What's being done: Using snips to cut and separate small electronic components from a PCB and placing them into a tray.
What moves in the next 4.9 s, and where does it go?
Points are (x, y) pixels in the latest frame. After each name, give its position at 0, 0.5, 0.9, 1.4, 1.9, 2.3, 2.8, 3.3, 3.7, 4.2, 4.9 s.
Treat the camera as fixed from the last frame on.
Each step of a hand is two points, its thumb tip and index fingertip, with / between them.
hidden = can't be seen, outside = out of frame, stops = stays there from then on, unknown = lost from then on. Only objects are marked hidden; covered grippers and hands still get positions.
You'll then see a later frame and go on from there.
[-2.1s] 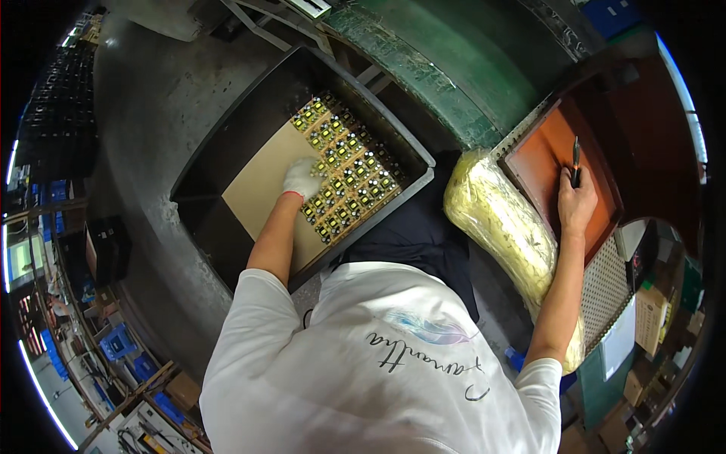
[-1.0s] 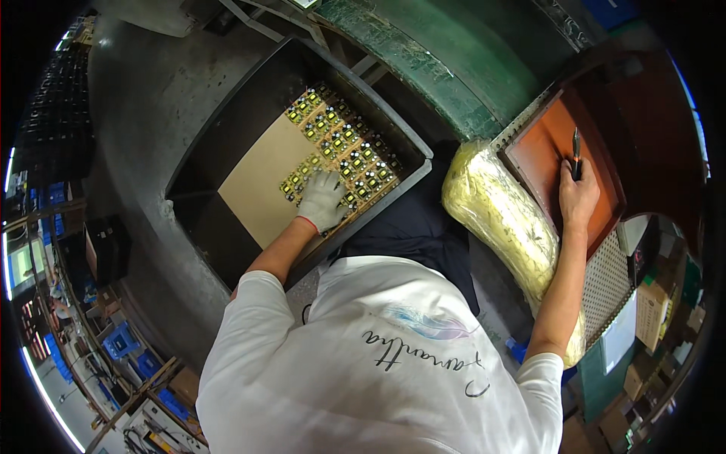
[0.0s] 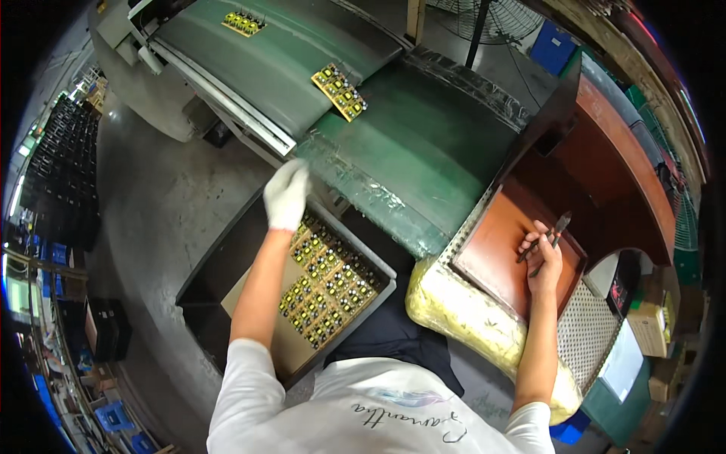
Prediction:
black and orange snips: (554, 234) (546, 228) (536, 226) (536, 238) (540, 238) (517, 263) (490, 296) (490, 292) (491, 291) (493, 290) (492, 275)
circuit board with yellow components: (339, 92) (337, 90) (462, 170) (536, 294) (524, 278) (477, 270) (474, 272) (471, 268) (476, 274) (471, 269) (471, 270)
left hand: (299, 172)/(298, 164) (338, 108)/(340, 105) (439, 190)/(448, 178) (497, 294)/(503, 285) (516, 281)/(514, 253) (439, 256)/(466, 243) (440, 256)/(466, 249) (439, 255)/(465, 246) (461, 269)/(470, 259) (444, 260)/(464, 246) (450, 265)/(465, 248)
right hand: (539, 233)/(535, 222) (536, 232)/(528, 226) (527, 232)/(515, 228) (543, 245)/(512, 236) (527, 237)/(516, 244) (513, 275)/(518, 266) (498, 309)/(503, 296) (499, 312)/(504, 297) unknown

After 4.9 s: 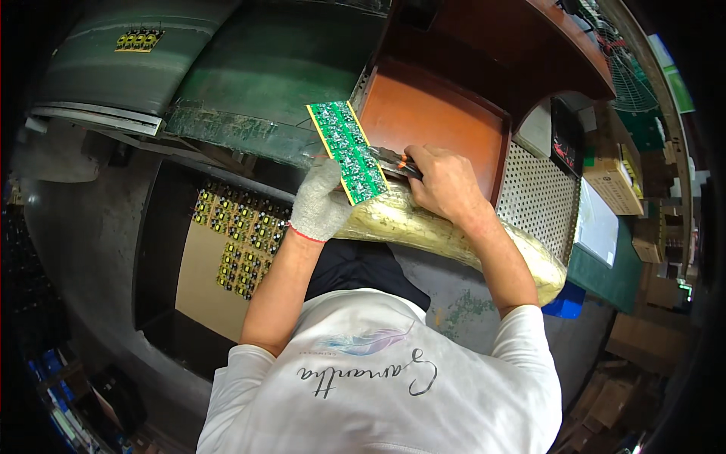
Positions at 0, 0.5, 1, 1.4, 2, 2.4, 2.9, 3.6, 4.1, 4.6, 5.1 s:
black and orange snips: (398, 161) (392, 144) (392, 145) (392, 147) (392, 141) (389, 124) (389, 127) (395, 120) (421, 122) (407, 116) (413, 118)
circuit board with yellow components: (347, 152) (351, 155) (351, 156) (353, 156) (352, 158) (354, 160) (354, 161) (358, 161) (215, 198) (196, 256) (213, 248)
left hand: (334, 161)/(351, 140) (339, 166)/(364, 144) (347, 170)/(365, 144) (356, 172)/(363, 141) (355, 170)/(371, 139) (351, 175)/(366, 149) (355, 174)/(365, 148) (355, 173)/(369, 153) (223, 203)/(242, 163) (206, 267)/(190, 248) (219, 262)/(210, 240)
right hand: (416, 175)/(413, 158) (411, 164)/(407, 140) (409, 163)/(411, 150) (409, 167)/(407, 146) (408, 157)/(410, 140) (405, 143)/(408, 128) (405, 143)/(410, 133) (410, 138)/(411, 119) (417, 126)/(417, 116) (407, 122)/(412, 116) (411, 125)/(417, 119)

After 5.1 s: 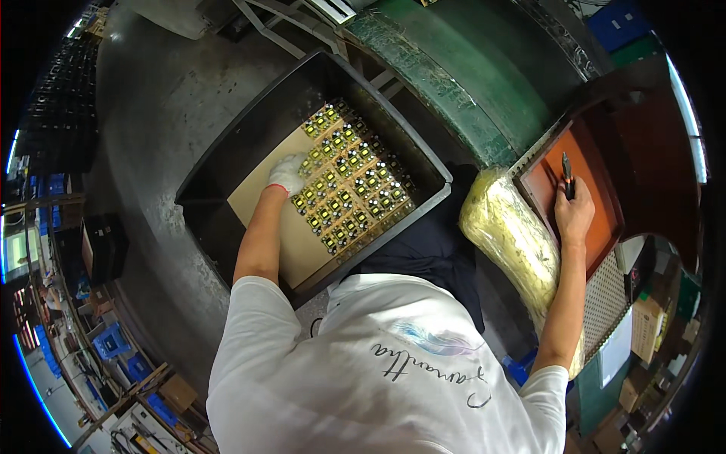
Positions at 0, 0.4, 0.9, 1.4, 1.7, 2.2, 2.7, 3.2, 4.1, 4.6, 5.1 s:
black and orange snips: (567, 177) (567, 178) (583, 177) (600, 184) (599, 178) (591, 172) (596, 175) (600, 181) (541, 238) (540, 234) (545, 229)
circuit board with yellow components: outside outside outside outside outside (650, 170) (635, 267) (632, 260) (574, 213) (567, 204) (568, 203)
left hand: (300, 181)/(302, 155) (296, 179)/(302, 160) (299, 172)/(298, 159) (401, 2)/(403, 1) outside (539, 135)/(547, 131) (563, 215)/(552, 198) (572, 199)/(570, 186) (527, 183)/(541, 173) (534, 191)/(546, 176) (532, 190)/(540, 171)
right hand: (563, 181)/(569, 180) (563, 183)/(567, 182) (572, 179)/(572, 174) (594, 181)/(585, 167) (591, 175)/(582, 163) (587, 174)/(570, 162) (603, 184)/(576, 165) (590, 181)/(578, 180) (546, 256)/(553, 242) (542, 256)/(550, 239) (547, 253)/(556, 237)

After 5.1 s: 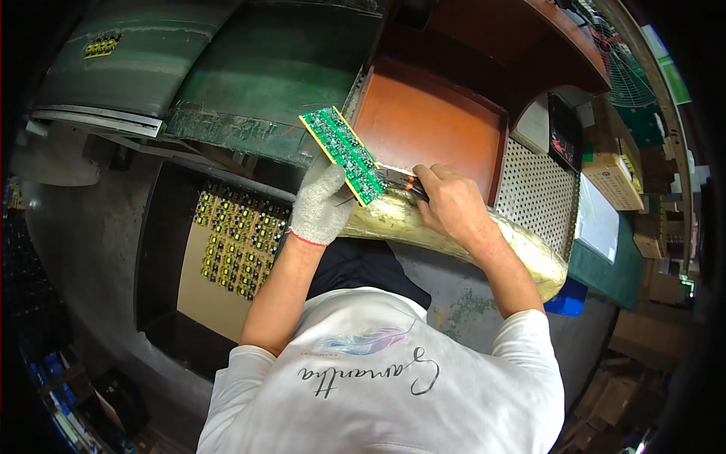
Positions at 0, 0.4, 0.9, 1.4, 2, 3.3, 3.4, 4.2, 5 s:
black and orange snips: (405, 180) (404, 179) (396, 165) (396, 165) (396, 165) (386, 129) (387, 129) (388, 126) (386, 122)
circuit board with yellow components: (343, 155) (343, 156) (343, 158) (345, 157) (347, 157) (351, 163) (352, 163) (353, 165) (344, 170)
left hand: (338, 163)/(349, 138) (335, 159)/(349, 138) (330, 161)/(347, 137) (334, 161)/(350, 141) (338, 167)/(353, 141) (343, 173)/(361, 145) (343, 173)/(362, 146) (349, 176)/(364, 149) (341, 184)/(360, 149)
right hand: (423, 199)/(422, 179) (423, 195)/(419, 176) (416, 180)/(411, 161) (419, 179)/(413, 161) (415, 181)/(410, 163) (404, 146)/(407, 133) (404, 147)/(407, 133) (404, 143)/(406, 130) (405, 137)/(402, 115)

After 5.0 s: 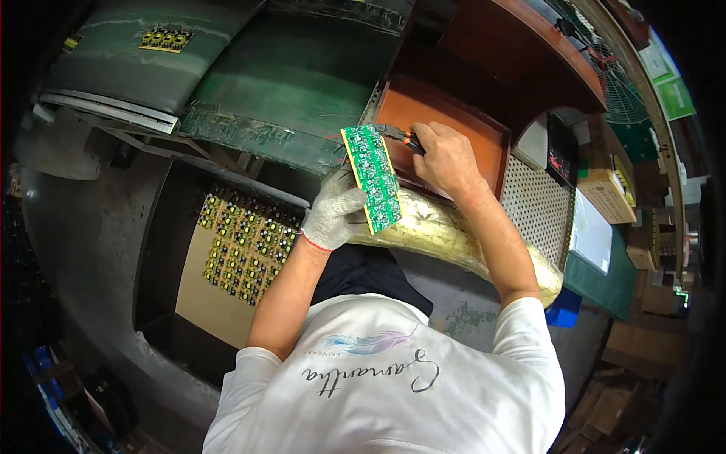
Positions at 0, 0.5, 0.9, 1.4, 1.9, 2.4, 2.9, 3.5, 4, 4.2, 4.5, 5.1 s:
black and orange snips: (403, 136) (409, 127) (405, 132) (407, 127) (425, 120) (452, 122) (447, 122) (440, 123) (418, 108) (428, 102) (434, 114) (447, 102)
circuit board with yellow components: (371, 178) (187, 227) (193, 242) (196, 248) stops
circuit board with yellow components: (166, 40) (166, 40) (166, 40) (166, 40) (166, 40) (166, 40) (166, 40) outside (415, 78) (452, 139) (491, 150) (444, 146)
left hand: (365, 191)/(380, 160) (194, 233)/(199, 204) (201, 255)/(192, 237) (202, 256)/(198, 245) (197, 265)/(199, 272) (136, 181)/(135, 174) (229, 73)/(228, 75) (229, 68)/(231, 63) (349, 145)/(362, 122) (402, 181)/(412, 165) (381, 159)/(385, 153) (392, 145)/(401, 132)
right hand: (420, 151)/(418, 130) (407, 134)/(408, 124) (407, 139)/(410, 132) (407, 135)/(410, 129) (415, 129)/(414, 126) (451, 108)/(435, 105) (443, 113)/(428, 114) (434, 113)/(423, 115) (421, 103)/(397, 109) (443, 99)/(403, 102) (436, 102)/(410, 113) (424, 116)/(429, 120)

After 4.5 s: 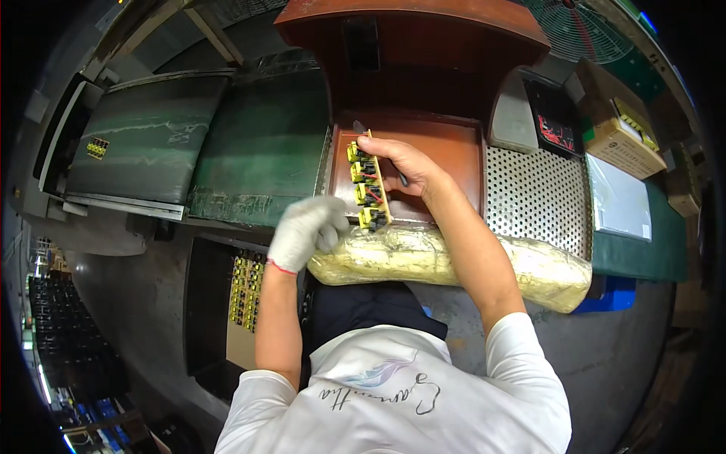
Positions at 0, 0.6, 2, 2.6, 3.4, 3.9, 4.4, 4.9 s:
black and orange snips: (371, 144) (380, 126) (383, 224) (380, 218) (374, 207) (372, 209) (373, 206) (365, 192)
circuit board with yellow components: (369, 182) (330, 193) (302, 217) stops
left hand: (323, 210)/(339, 198) (326, 195)/(346, 173) (302, 218)/(320, 198) (295, 221)/(320, 197) (308, 219)/(320, 199) (310, 223)/(325, 196) stops
right hand: (364, 133)/(351, 152) (358, 152)/(373, 150) (401, 235)/(397, 221) (402, 228)/(391, 208) (396, 216)/(387, 200) (392, 220)/(386, 204) (395, 213)/(385, 197) (387, 203)/(383, 190)

